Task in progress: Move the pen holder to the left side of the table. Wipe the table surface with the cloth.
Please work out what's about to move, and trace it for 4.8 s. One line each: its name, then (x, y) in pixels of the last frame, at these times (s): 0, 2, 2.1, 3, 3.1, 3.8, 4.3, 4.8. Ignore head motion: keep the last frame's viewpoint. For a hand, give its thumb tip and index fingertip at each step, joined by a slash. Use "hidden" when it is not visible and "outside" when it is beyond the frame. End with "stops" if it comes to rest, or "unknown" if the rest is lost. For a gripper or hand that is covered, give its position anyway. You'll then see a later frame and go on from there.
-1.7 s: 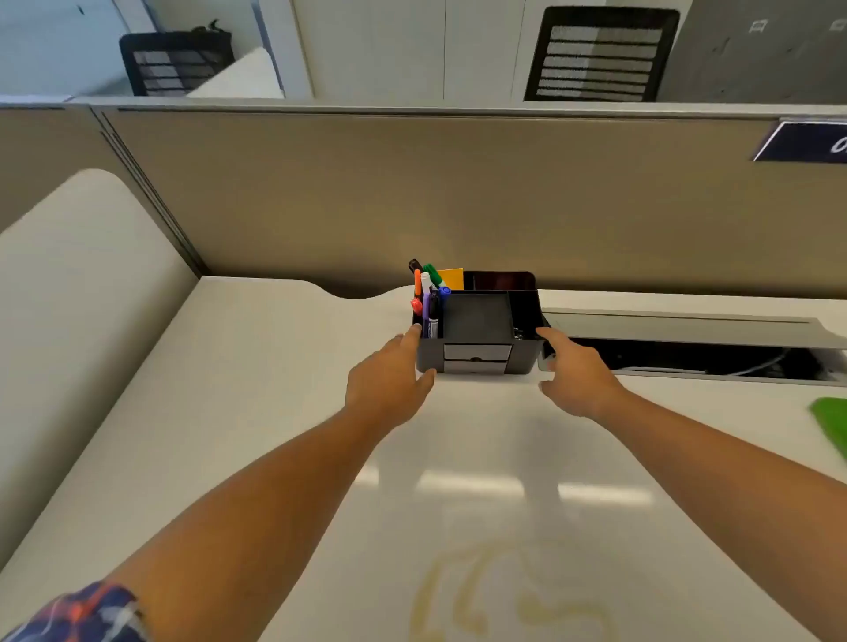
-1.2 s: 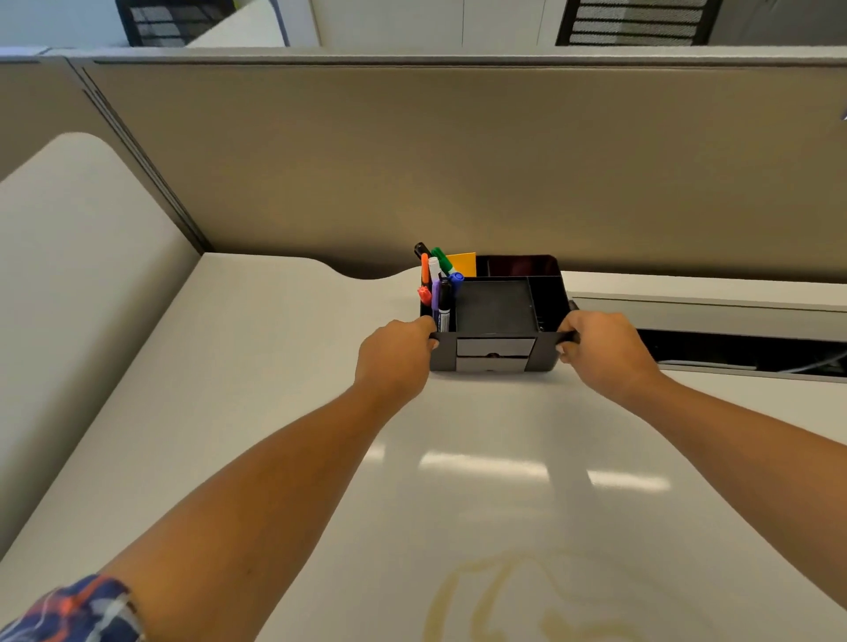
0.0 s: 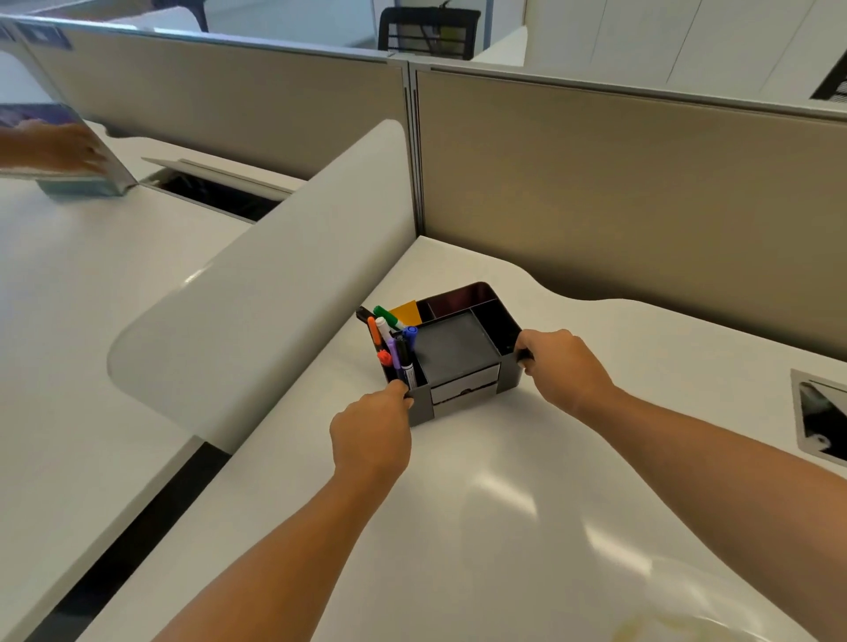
green cloth with black trim: hidden hidden outside hidden outside outside outside (720, 621)
left hand: (404, 397)/(399, 393) outside outside outside outside outside (452, 591)/(424, 529) (434, 584)/(424, 526)

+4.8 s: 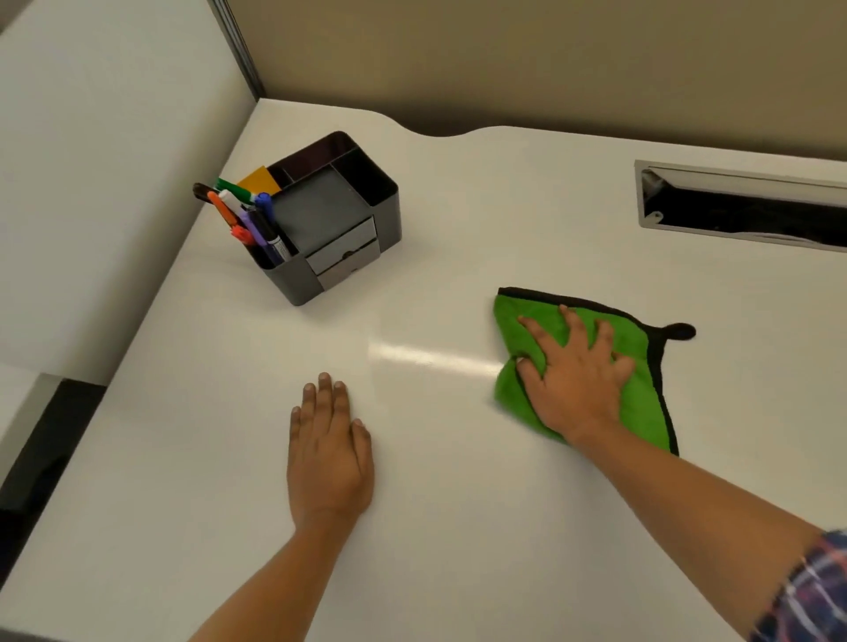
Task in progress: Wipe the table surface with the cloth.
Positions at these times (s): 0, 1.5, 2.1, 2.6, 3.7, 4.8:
green cloth with black trim: (585, 371) (514, 370) (820, 630) (704, 526) outside (808, 361)
left hand: (351, 422)/(334, 382) (339, 420)/(326, 382) (441, 465)/(419, 420) (443, 464)/(424, 416) (447, 463)/(422, 417) (452, 463)/(422, 418)
right hand: (518, 358)/(525, 323) (451, 374)/(451, 334) (733, 615)/(719, 542) (627, 537)/(618, 477) (764, 572)/(778, 499) (733, 343)/(752, 308)

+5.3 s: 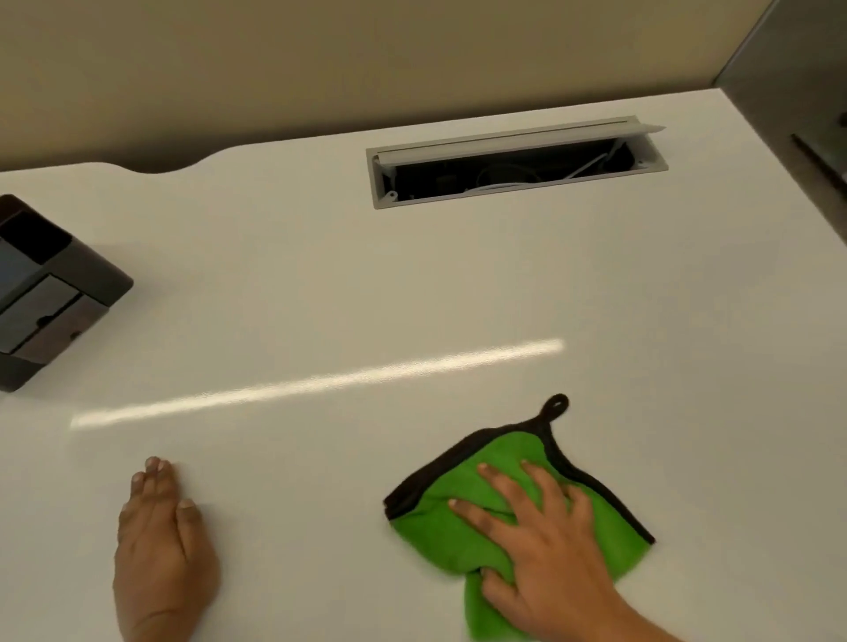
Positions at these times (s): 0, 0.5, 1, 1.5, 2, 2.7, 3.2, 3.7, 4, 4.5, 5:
green cloth with black trim: (519, 523) (502, 381) (653, 433) (506, 483) (438, 349) (313, 356) (432, 436) (395, 520) (517, 405) (512, 527) (514, 408)
left hand: (187, 504)/(170, 465) (187, 501)/(169, 465) (198, 498)/(170, 461) (137, 510)/(132, 466) (60, 510)/(53, 467) (56, 512)/(38, 468) (43, 514)/(31, 472) (49, 516)/(45, 473) (57, 514)/(51, 475) stops
right hand: (479, 590)/(453, 503) (443, 414)/(456, 354) (580, 460)/(591, 403) (408, 582)/(382, 508) (273, 390)/(304, 333) (141, 407)/(152, 358) (294, 521)/(251, 461) (270, 599)/(248, 528) (398, 420)/(413, 371) (413, 599)/(405, 510) (386, 439)/(401, 380)

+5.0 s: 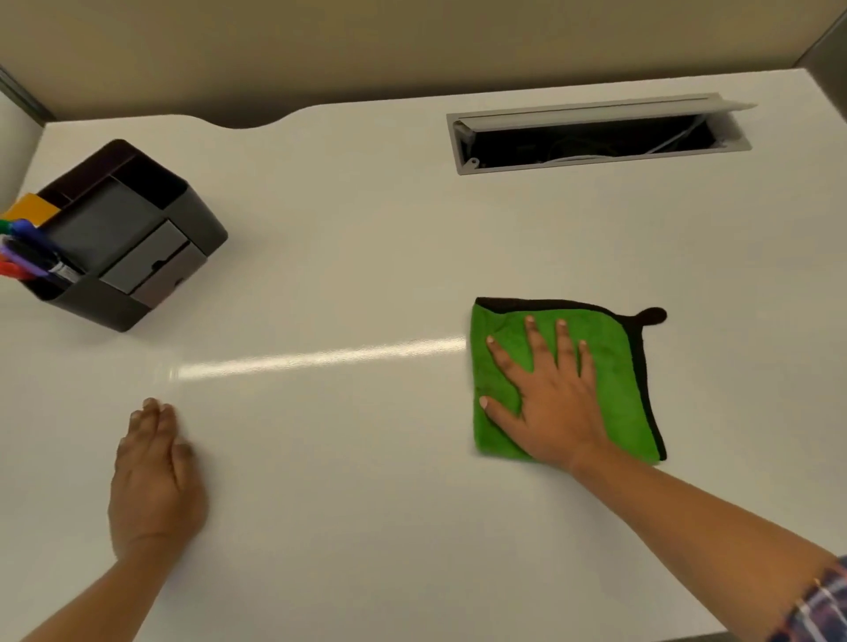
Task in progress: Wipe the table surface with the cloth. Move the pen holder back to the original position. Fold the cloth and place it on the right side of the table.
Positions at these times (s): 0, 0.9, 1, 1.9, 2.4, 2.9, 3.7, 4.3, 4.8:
black pen holder with pens: (115, 236) (115, 236) (115, 236) (179, 182) (359, 115) (380, 127) stops
green cloth with black trim: (564, 381) (556, 390) (556, 390) (556, 390) (556, 390) (556, 390) (562, 422) (529, 408) (548, 395)
left hand: (177, 442)/(166, 410) (118, 352)/(32, 319) (107, 328)/(17, 289) (133, 246)/(126, 240) (304, 155)/(297, 152) (323, 156)/(317, 152) (404, 377)/(387, 352) (495, 447)/(467, 448) (534, 394)/(536, 416)
right hand: (484, 394)/(494, 339) (274, 282)/(280, 241) (223, 258)/(233, 217) (274, 190)/(282, 185) (429, 133)/(438, 130) (440, 147)/(447, 144) (601, 376)/(610, 369) (617, 436)/(631, 450) (669, 405)/(665, 404)

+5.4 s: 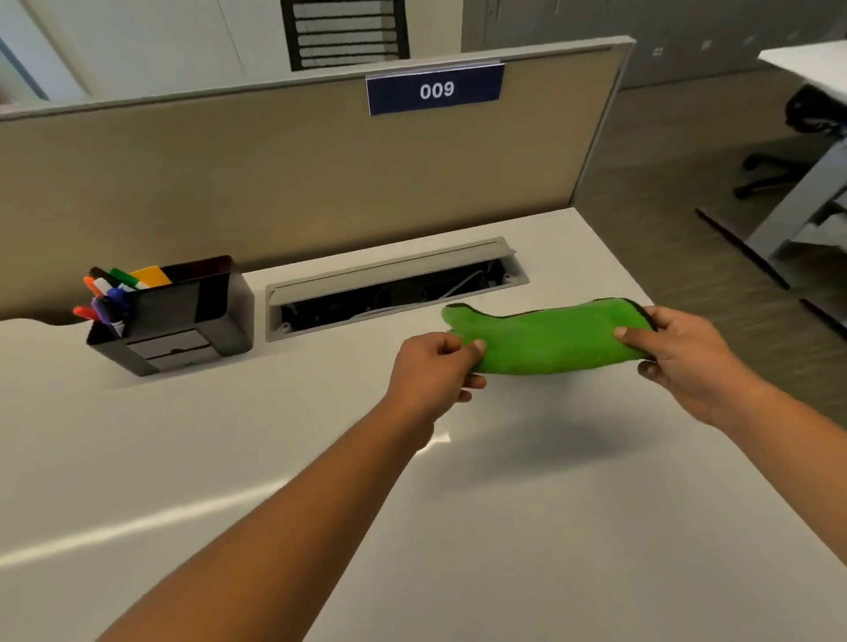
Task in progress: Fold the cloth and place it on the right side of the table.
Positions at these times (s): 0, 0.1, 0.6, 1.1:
left hand: (479, 344)/(476, 361) (503, 350)/(495, 368) (518, 409)/(517, 364) (541, 379)/(529, 346)
right hand: (613, 331)/(613, 320) (621, 338)/(623, 328) (549, 380)/(555, 342) (563, 356)/(563, 325)

